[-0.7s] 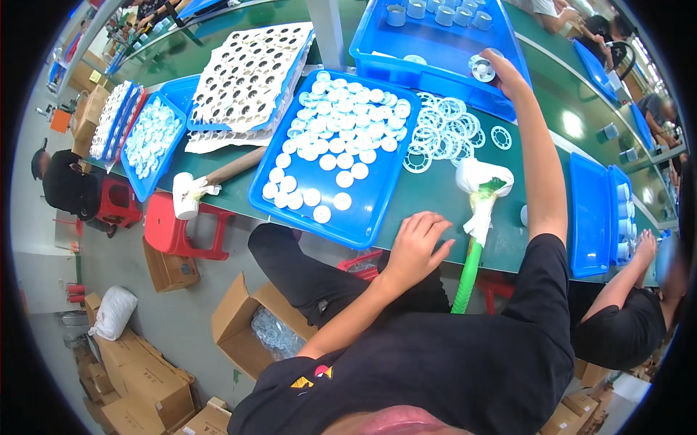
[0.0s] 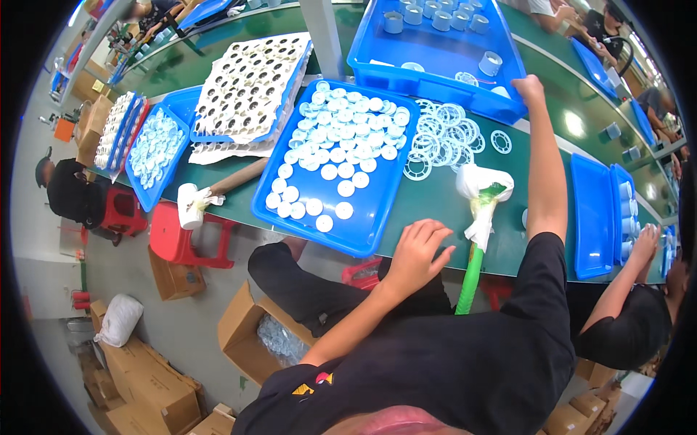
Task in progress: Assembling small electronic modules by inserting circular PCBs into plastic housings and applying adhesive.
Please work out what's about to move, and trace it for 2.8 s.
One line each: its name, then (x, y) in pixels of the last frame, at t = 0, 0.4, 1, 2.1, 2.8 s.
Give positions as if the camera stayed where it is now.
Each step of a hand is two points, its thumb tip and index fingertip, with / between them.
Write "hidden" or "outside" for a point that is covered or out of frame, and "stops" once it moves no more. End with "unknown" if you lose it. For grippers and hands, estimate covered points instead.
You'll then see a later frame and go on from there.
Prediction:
right hand: (508, 77)/(518, 79) (506, 74)/(516, 80) (514, 75)/(525, 85) (456, 69)/(458, 50) (450, 69)/(445, 61)

